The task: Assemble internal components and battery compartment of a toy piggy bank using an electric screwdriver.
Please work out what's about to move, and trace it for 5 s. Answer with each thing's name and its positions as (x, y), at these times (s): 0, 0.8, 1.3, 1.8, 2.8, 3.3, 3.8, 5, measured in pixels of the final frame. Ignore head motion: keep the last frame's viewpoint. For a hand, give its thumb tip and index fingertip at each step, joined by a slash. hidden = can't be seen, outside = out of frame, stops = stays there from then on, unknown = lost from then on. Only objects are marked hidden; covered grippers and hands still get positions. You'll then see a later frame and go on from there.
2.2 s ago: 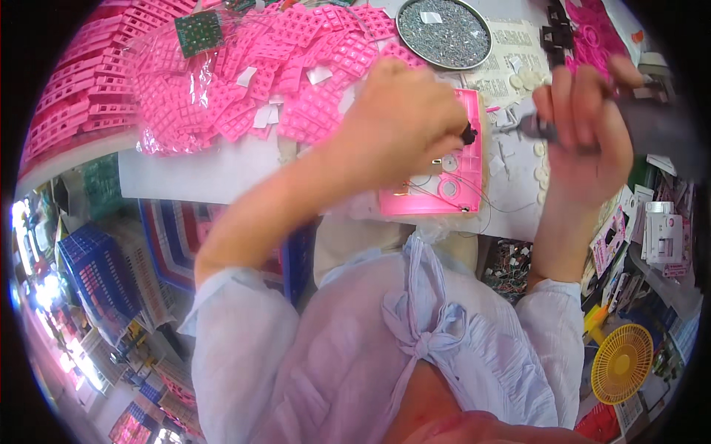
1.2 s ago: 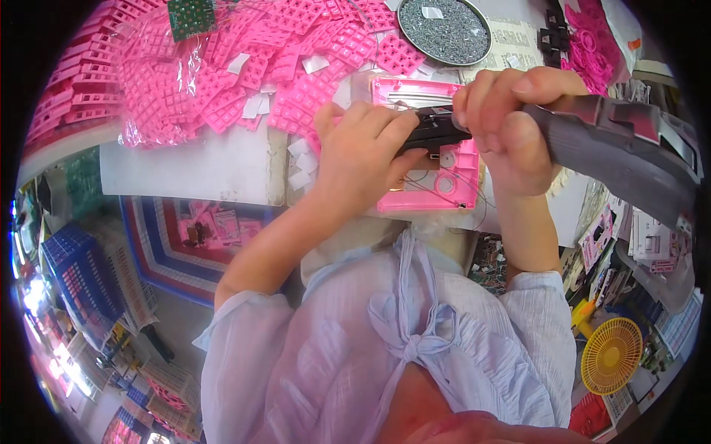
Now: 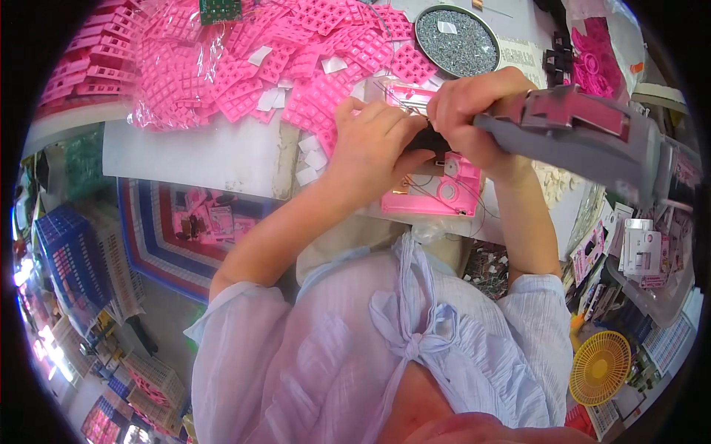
grey electric screwdriver: (555, 133) (610, 96) (631, 82) (599, 96) (617, 133) (571, 83) (612, 64) (612, 64)
pink panel with circuit board: (433, 155) (433, 155) (433, 155) (433, 155) (433, 155) (437, 162) (256, 234) hidden
black plastic roller mechanism: (429, 139) (432, 107) (435, 107) (431, 106) (431, 106) (443, 110) (225, 200) hidden
magenta plastic knob: hidden hidden hidden hidden hidden hidden (580, 83) (447, 164)
left hand: (422, 158)/(421, 126) (419, 153)/(414, 103) (435, 79)/(431, 67) (457, 42)/(452, 43) (459, 128)/(454, 114) (449, 123)/(448, 101) (228, 228)/(225, 189) unknown
right hand: (444, 136)/(461, 86) (459, 101)/(464, 77) (457, 124)/(451, 96) (591, 64)/(565, 21) (571, 113)/(575, 78) (482, 69)/(490, 59) (572, 80)/(576, 74) (487, 156)/(487, 140)

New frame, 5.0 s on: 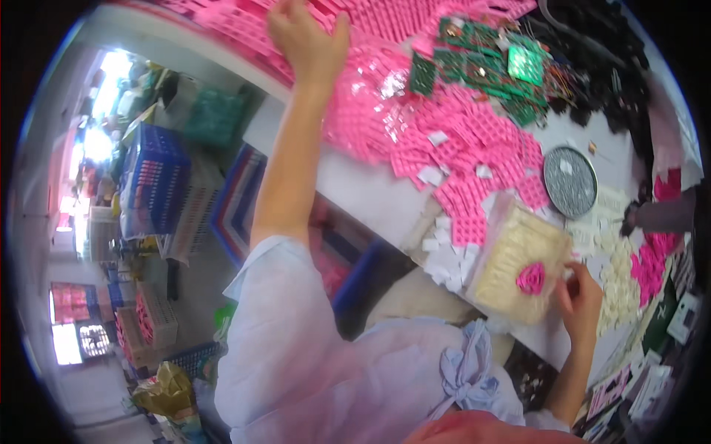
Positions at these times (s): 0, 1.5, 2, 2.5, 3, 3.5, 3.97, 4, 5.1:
pink piggy bank front panel: (306, 17) (516, 205) (524, 210) (567, 304) (566, 255) (553, 260) (542, 259) (541, 260) (540, 220)
Hello Kitty printed faceplate: hidden hidden (659, 378) (606, 337) (554, 242) (535, 260) (530, 264) (528, 264) (531, 225)
left hand: (341, 10)/outside (488, 206)/(483, 150) (497, 212)/(493, 152) (558, 247)/(571, 285) (518, 232)/(525, 205) (527, 264)/(520, 175) (515, 277)/(517, 188) (514, 277)/(516, 189) (500, 181)/(508, 174)
right hand: (560, 280)/(565, 267) (616, 297)/(625, 282) unknown

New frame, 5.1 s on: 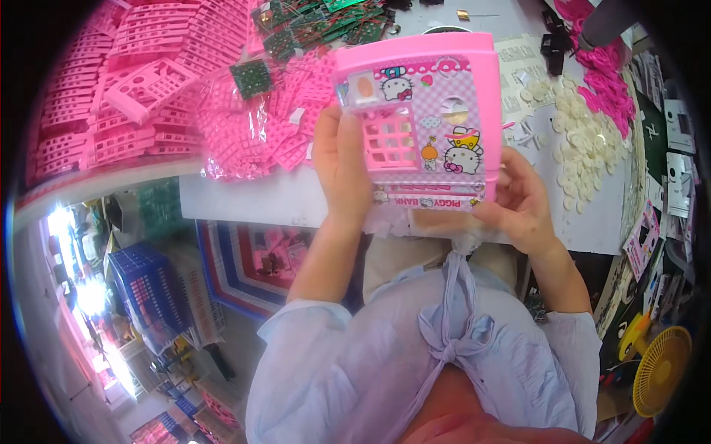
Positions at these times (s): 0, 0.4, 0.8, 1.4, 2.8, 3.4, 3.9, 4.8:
pink piggy bank front panel: (420, 120) (411, 111) (405, 117) (416, 141) (449, 124) (468, 184) (455, 165) (453, 168)
Hello Kitty printed faceplate: (413, 131) (397, 124) (388, 134) (412, 149) (438, 132) (450, 212) hidden hidden
left hand: (345, 117)/(359, 102) (336, 109)/(360, 106) (332, 116)/(357, 120) (327, 93)/(361, 89) (363, 124)/(395, 137) (400, 165)/(423, 152) (435, 198)/(455, 183) (474, 179)/(477, 173)
right hand: (474, 210)/(474, 148) (453, 218)/(460, 144) (438, 223)/(448, 163) (455, 214)/(455, 163) (468, 209)/(475, 152) (507, 171)/(488, 142) (489, 176)/(478, 133) (484, 163)/(483, 141)

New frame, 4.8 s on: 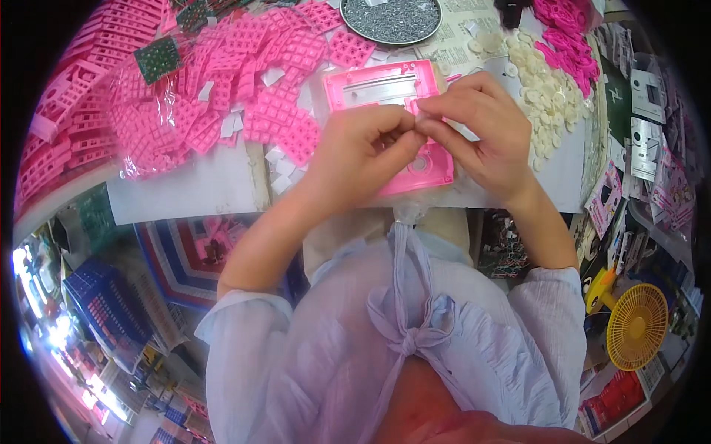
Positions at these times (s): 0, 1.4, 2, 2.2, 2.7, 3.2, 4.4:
grey electric screwdriver: hidden hidden outside (585, 40) (570, 145) (524, 123) outside
left hand: (414, 140)/(418, 133) (390, 19)/(387, 20) (415, 57)/(405, 54) (416, 129)/(419, 124) (422, 154)/(419, 143) (407, 162)/(406, 151) (359, 131)/(352, 126)
right hand: (426, 121)/(425, 95) (422, 127)/(424, 112) unknown

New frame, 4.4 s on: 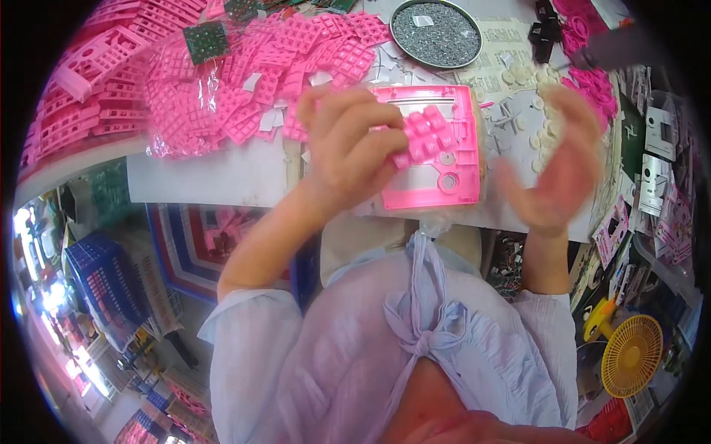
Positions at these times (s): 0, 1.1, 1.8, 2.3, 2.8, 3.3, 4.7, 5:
pink button keypad: (422, 135) (407, 144) (410, 139) (405, 143) stops
left hand: (403, 143)/(401, 137) (324, 95)/(323, 85) outside outside outside outside outside outside
right hand: (511, 142)/(544, 115) (406, 212)/(393, 135) (410, 209)/(395, 139) outside/(423, 23) outside/(428, 12) (441, 7)/(418, 46) outside outside

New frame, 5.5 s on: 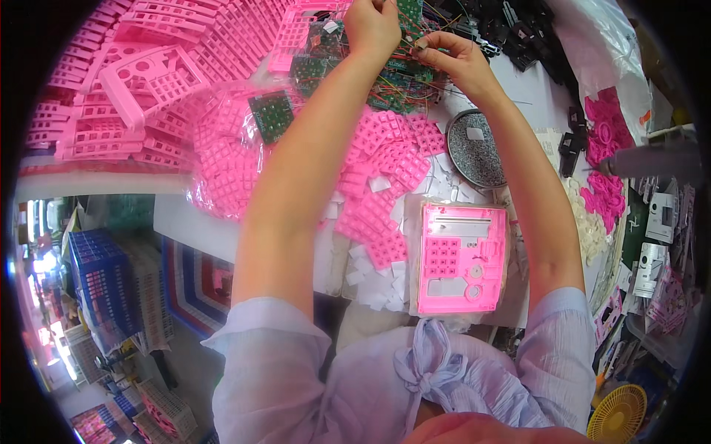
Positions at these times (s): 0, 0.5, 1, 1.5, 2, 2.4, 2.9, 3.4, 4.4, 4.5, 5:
grey electric screwdriver: (653, 162) (653, 162) (653, 162) (653, 162) (653, 162) (653, 162) (653, 162) (653, 162) hidden hidden (611, 178)
brown and green wired circuit board: (407, 16) (419, 63) (435, 160) (388, 185) (373, 180) (377, 195) (450, 303) (457, 278) (440, 237) (442, 243) (439, 245)
left hand: (386, 0)/(375, 5) outside (396, 257)/(393, 209) (376, 227)/(386, 204) (367, 219)/(380, 192) (370, 243)/(397, 213) (441, 331)/(452, 317) (431, 336)/(436, 292) (431, 310)/(440, 273) (429, 309)/(438, 275) (484, 150)/(478, 146)
right hand: (418, 54)/(414, 51) (448, 56)/(445, 45) (480, 203)/(454, 177) (476, 259)/(471, 247) (464, 257)/(463, 246) (456, 258)/(439, 261) (491, 350)/(491, 336) (470, 286)/(459, 264) (456, 285)/(451, 259) (493, 273)/(491, 250) (617, 166)/(610, 139)

